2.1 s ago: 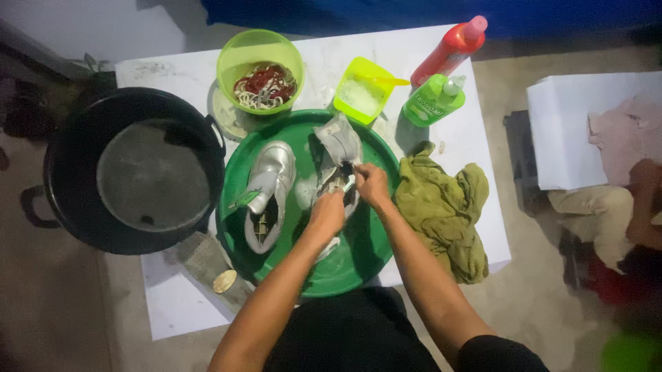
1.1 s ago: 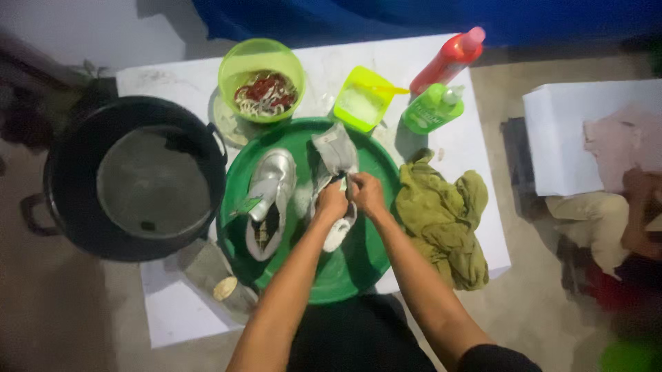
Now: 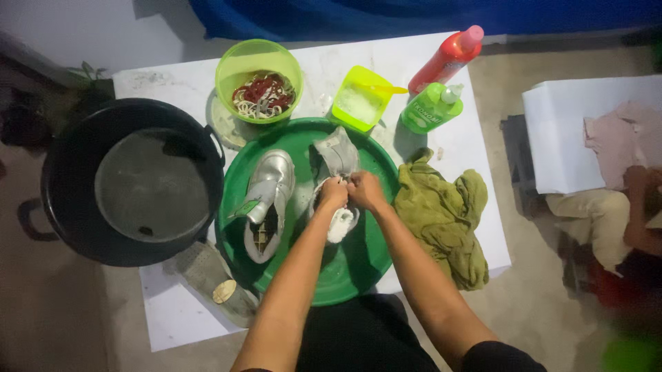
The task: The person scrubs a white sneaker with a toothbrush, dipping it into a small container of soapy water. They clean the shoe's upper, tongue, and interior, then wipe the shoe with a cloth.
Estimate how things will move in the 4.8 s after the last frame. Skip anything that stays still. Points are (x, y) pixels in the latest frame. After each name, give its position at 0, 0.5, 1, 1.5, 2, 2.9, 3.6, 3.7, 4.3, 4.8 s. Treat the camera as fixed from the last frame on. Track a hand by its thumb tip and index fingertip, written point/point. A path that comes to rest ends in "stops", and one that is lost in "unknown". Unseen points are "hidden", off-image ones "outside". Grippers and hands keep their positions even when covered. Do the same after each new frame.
white and green scrubbing toothbrush: (337, 207) (334, 211) (334, 215) (336, 217) (339, 218) (338, 224) (334, 216) (336, 211) (334, 217) (330, 221)
left hand: (346, 181)/(347, 186) (343, 186)/(347, 188) (341, 193)/(345, 186) (339, 196)/(342, 188) (342, 197)/(344, 189) (338, 195)/(338, 185) (335, 182)/(337, 185) (337, 176)/(339, 179) (336, 188)/(336, 189) (334, 193)/(334, 189)
right hand: (348, 184)/(352, 184) (347, 187)/(346, 175) (348, 188)/(347, 179) (349, 183)/(349, 175) (349, 185)/(347, 178) (347, 187)/(339, 176) (347, 178)/(350, 176) stops

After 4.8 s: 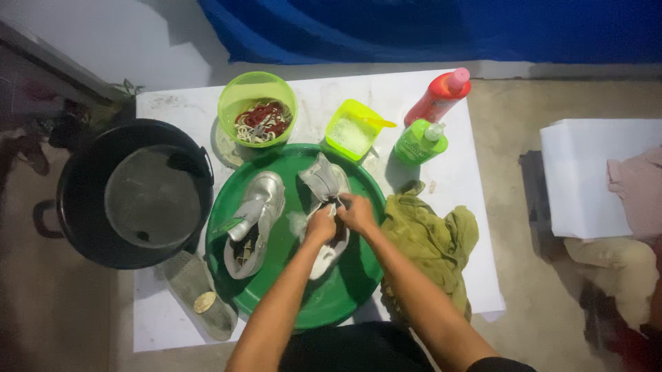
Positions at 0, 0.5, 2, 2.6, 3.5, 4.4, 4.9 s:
white and green scrubbing toothbrush: (326, 240) (319, 251) (324, 245) (327, 242) (318, 257) stops
left hand: (331, 213)/(333, 209) (329, 231)/(330, 222) (331, 229)/(327, 217) (335, 219)/(330, 213) (334, 238)/(332, 225) (326, 234)/(326, 221) (332, 229)/(327, 220)

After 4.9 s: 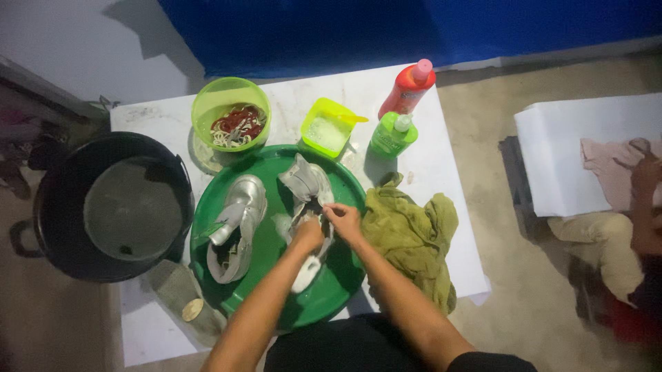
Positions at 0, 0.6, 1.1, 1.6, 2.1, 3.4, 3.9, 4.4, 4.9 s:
white and green scrubbing toothbrush: (309, 255) (317, 248) (320, 250) (318, 236) (319, 232) (323, 229) stops
left hand: (320, 232)/(316, 222) (328, 214)/(321, 215) (330, 227)/(320, 214) (328, 208)/(331, 206) (326, 234)/(320, 229) (327, 228)/(326, 229) (329, 228)/(332, 230) (330, 221)/(330, 225) (326, 222)/(326, 224)
right hand: (325, 208)/(325, 205) (328, 207)/(329, 205) (331, 207)/(335, 206) (331, 208)/(334, 204) (329, 208)/(333, 201) (318, 199)/(321, 164) (315, 201)/(316, 174) (319, 197)/(321, 170) (320, 198)/(321, 172)

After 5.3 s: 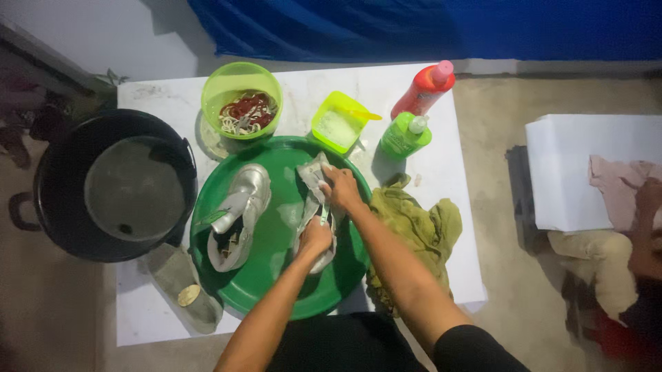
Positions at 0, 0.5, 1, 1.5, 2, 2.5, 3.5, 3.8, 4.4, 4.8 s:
left hand: (325, 222)/(323, 224) (323, 225)/(321, 224) (322, 222)/(324, 225) (324, 224)/(329, 225) (332, 238)/(319, 221) (328, 238)/(321, 232) (327, 244)/(317, 234) (329, 238)/(322, 232) (332, 237)/(327, 235) (332, 228)/(324, 226)
right hand: (322, 186)/(324, 164) (318, 185)/(322, 164) (321, 235)/(339, 202) (323, 244)/(325, 217) (311, 193)/(323, 165) (311, 195)/(320, 167) (316, 193)/(324, 168) (315, 199)/(324, 174) (318, 196)/(326, 172) (319, 191)/(324, 170)

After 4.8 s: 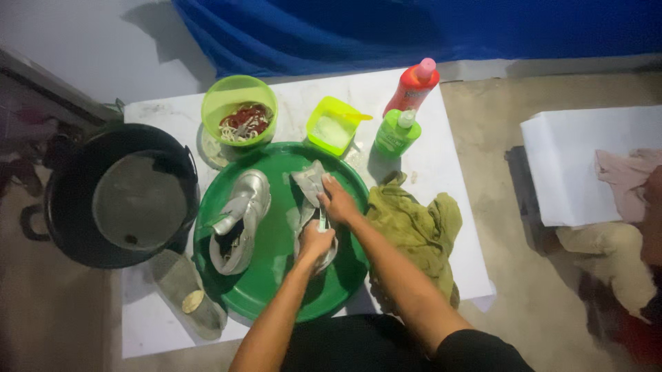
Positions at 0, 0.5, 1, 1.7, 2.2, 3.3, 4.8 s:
white and green scrubbing toothbrush: (323, 226) (319, 236) (321, 238) (322, 232) (321, 236) (317, 231) (321, 243)
left hand: (332, 231)/(326, 229) (327, 242)/(321, 238) (329, 246)/(323, 240) (332, 235)/(327, 234) (329, 246)/(322, 240) (323, 251)/(310, 238) (319, 258)/(318, 257)

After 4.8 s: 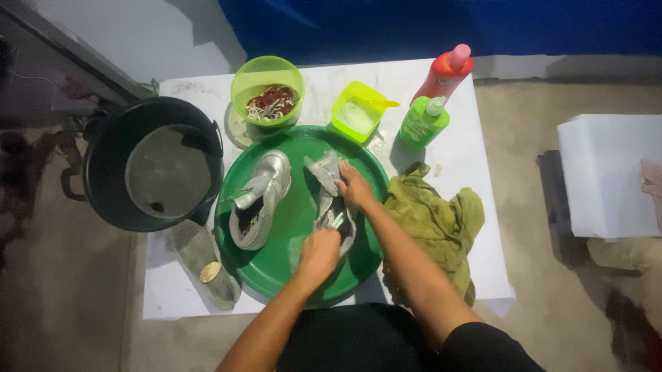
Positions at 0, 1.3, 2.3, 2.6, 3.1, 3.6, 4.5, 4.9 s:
white and green scrubbing toothbrush: (334, 226) (340, 232) (346, 240) (345, 242) (342, 250) (342, 243) stops
left hand: (331, 241)/(330, 241) (342, 251)/(337, 249) (350, 263)/(346, 258) (346, 267)/(343, 262) (341, 274)/(343, 272) (341, 263)/(342, 262) (337, 264)/(335, 263) (347, 267)/(349, 267)
right hand: (335, 181)/(339, 159) (347, 198)/(347, 188) (351, 218)/(348, 193) (353, 215)/(349, 193) (354, 219)/(350, 192) (355, 216)/(349, 192) (358, 191)/(343, 181) (359, 191)/(342, 180)

